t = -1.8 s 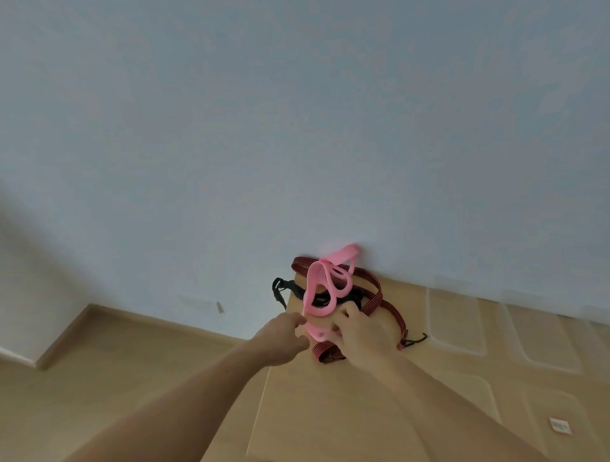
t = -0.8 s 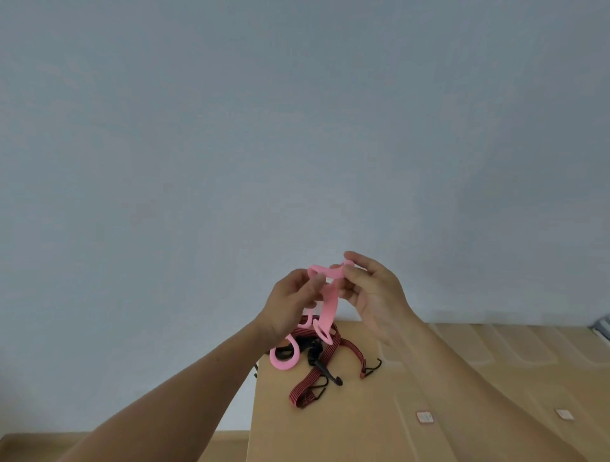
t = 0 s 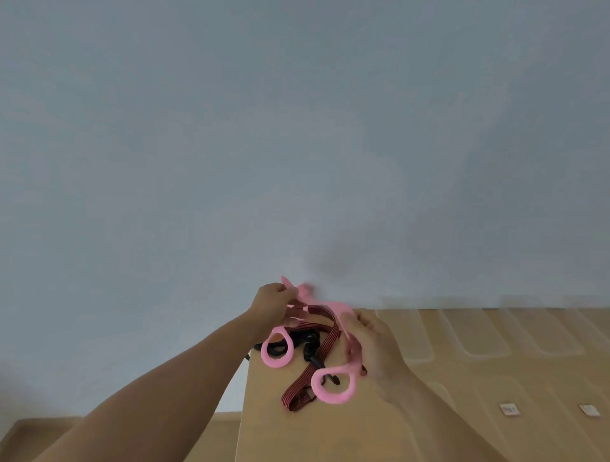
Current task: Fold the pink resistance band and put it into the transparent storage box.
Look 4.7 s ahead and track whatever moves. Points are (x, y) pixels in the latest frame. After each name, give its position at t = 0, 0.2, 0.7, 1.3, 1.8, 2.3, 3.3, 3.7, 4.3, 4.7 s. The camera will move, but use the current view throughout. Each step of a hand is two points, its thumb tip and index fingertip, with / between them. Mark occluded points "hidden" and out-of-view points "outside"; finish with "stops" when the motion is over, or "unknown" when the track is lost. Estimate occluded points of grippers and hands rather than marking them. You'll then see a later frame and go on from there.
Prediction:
pink resistance band: (345, 348) (359, 334) (346, 292) (369, 296) (404, 348) (454, 347) (439, 399) (437, 436) (435, 436) (426, 385)
pink resistance band: (283, 329) (283, 333) (291, 327) (321, 264) (359, 294) (418, 312) (422, 383) (429, 441) (428, 445) (415, 387)
left hand: (296, 293)/(297, 299) (291, 299)/(291, 303) (306, 281)/(299, 292) (336, 228)/(331, 213) (393, 270)/(390, 290) (445, 264)/(459, 281) (432, 351)/(428, 349) (428, 393)/(417, 386) (429, 413)/(419, 401) (328, 369)/(334, 359)
right hand: (341, 319)/(340, 334) (340, 297)/(335, 306) (346, 276)/(346, 279) (373, 248)/(371, 237) (411, 290)/(407, 285) (460, 292)/(469, 288) (444, 392)/(441, 383) (446, 425)/(441, 424) (444, 423)/(437, 414) (386, 373)/(379, 369)

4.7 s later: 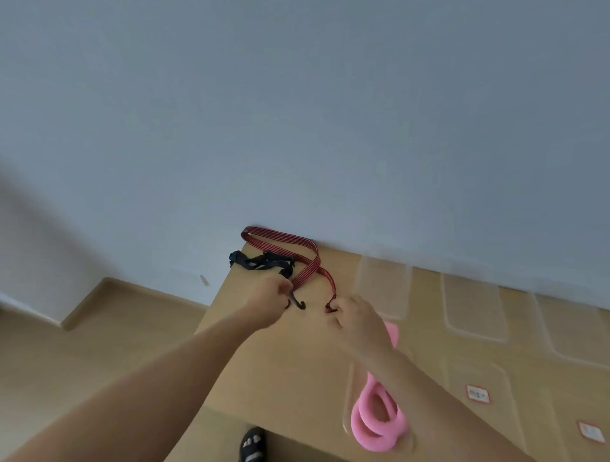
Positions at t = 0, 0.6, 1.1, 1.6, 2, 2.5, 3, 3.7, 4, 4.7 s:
black strap with hooks: (267, 261) (259, 264) (246, 215) (226, 235) (222, 252) (218, 220) (230, 199) (248, 251) (232, 291) (205, 276)
red striped bungee strap: (307, 267) (307, 267) (307, 267) (295, 273) (300, 284) (284, 246) (304, 215) (310, 237) (293, 248) (282, 220)
left hand: (279, 292)/(291, 286) (240, 271)/(249, 244) (239, 214)/(231, 219) (223, 208)/(226, 215) (233, 240)/(222, 234) (245, 204)/(256, 194) (259, 158)/(237, 174) (276, 226)/(281, 213) (268, 268)/(263, 253) (252, 244)/(263, 240)
right hand: (333, 312)/(331, 307) (276, 270)/(281, 263) (274, 225)/(273, 228) (279, 243)/(296, 237) (297, 275)/(296, 277) (254, 206)/(250, 208) (287, 167)/(280, 182) (308, 174)/(300, 184) (297, 170)/(289, 176) (310, 149)/(300, 181)

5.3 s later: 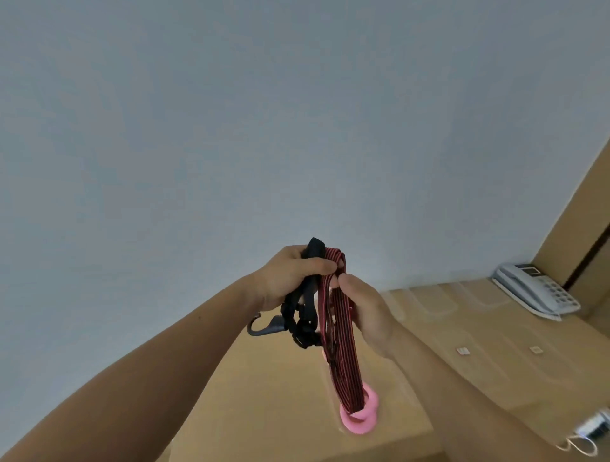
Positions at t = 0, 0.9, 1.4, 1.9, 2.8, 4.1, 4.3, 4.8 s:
black strap with hooks: (302, 300) (538, 301) (521, 286) (514, 289) (537, 306) (487, 334) (482, 335) (498, 332)
red striped bungee strap: (340, 329) (565, 333) (576, 309) (572, 312) (566, 327) (527, 329) stops
left hand: (334, 267)/(330, 273) (525, 284)/(528, 281) (518, 274)/(521, 281) (491, 279)/(498, 284) (513, 299)/(510, 306) (470, 334)/(468, 336) (473, 348)/(452, 343) (480, 357)/(462, 347)
right hand: (336, 276)/(322, 290) (541, 307)/(545, 308) (573, 292)/(565, 298) (562, 296)/(559, 302) (542, 303)/(546, 310) (482, 336)/(483, 345) (482, 340)/(479, 342) (483, 342)/(474, 335)

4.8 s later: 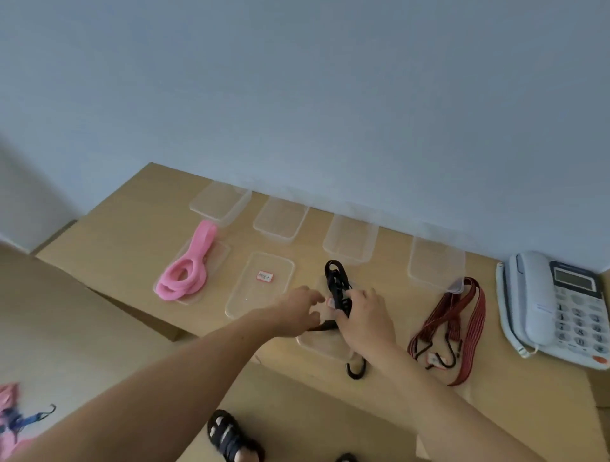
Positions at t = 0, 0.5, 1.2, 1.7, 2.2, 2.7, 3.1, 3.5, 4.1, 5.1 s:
pink resistance band: hidden hidden hidden (0, 446) (0, 446) (0, 446) outside outside outside outside
left hand: (318, 313)/(321, 297) (133, 311)/(140, 282) outside outside outside outside outside outside outside outside
right hand: (337, 303)/(345, 292) (147, 297)/(165, 277) outside outside outside outside outside outside outside outside

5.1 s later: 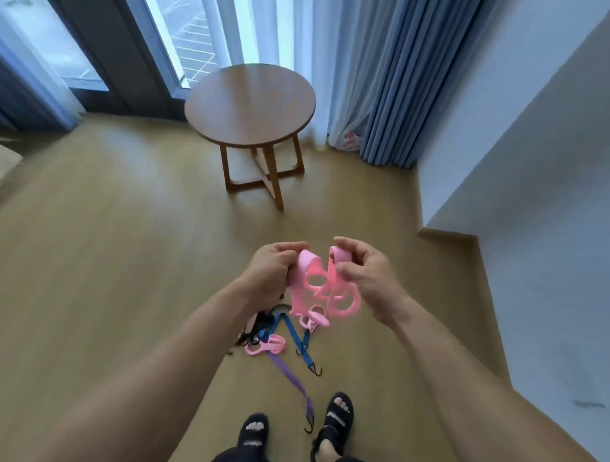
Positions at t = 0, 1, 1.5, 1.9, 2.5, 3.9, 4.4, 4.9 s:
pink resistance band: (305, 278) (455, 442) hidden hidden hidden hidden hidden hidden
pink resistance band: (340, 284) outside hidden hidden hidden hidden hidden hidden
left hand: (297, 260)/(308, 252) (581, 440)/(579, 393) unknown
right hand: (338, 269)/(335, 242) outside unknown

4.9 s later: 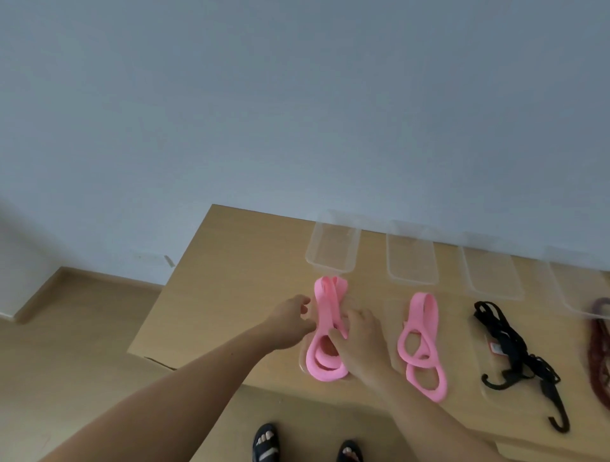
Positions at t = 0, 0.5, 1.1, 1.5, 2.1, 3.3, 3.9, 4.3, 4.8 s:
left hand: (312, 321)/(306, 297) (237, 328)/(225, 300) outside outside outside outside outside outside outside
right hand: (332, 325)/(339, 319) (266, 325)/(267, 298) outside outside outside outside outside outside outside

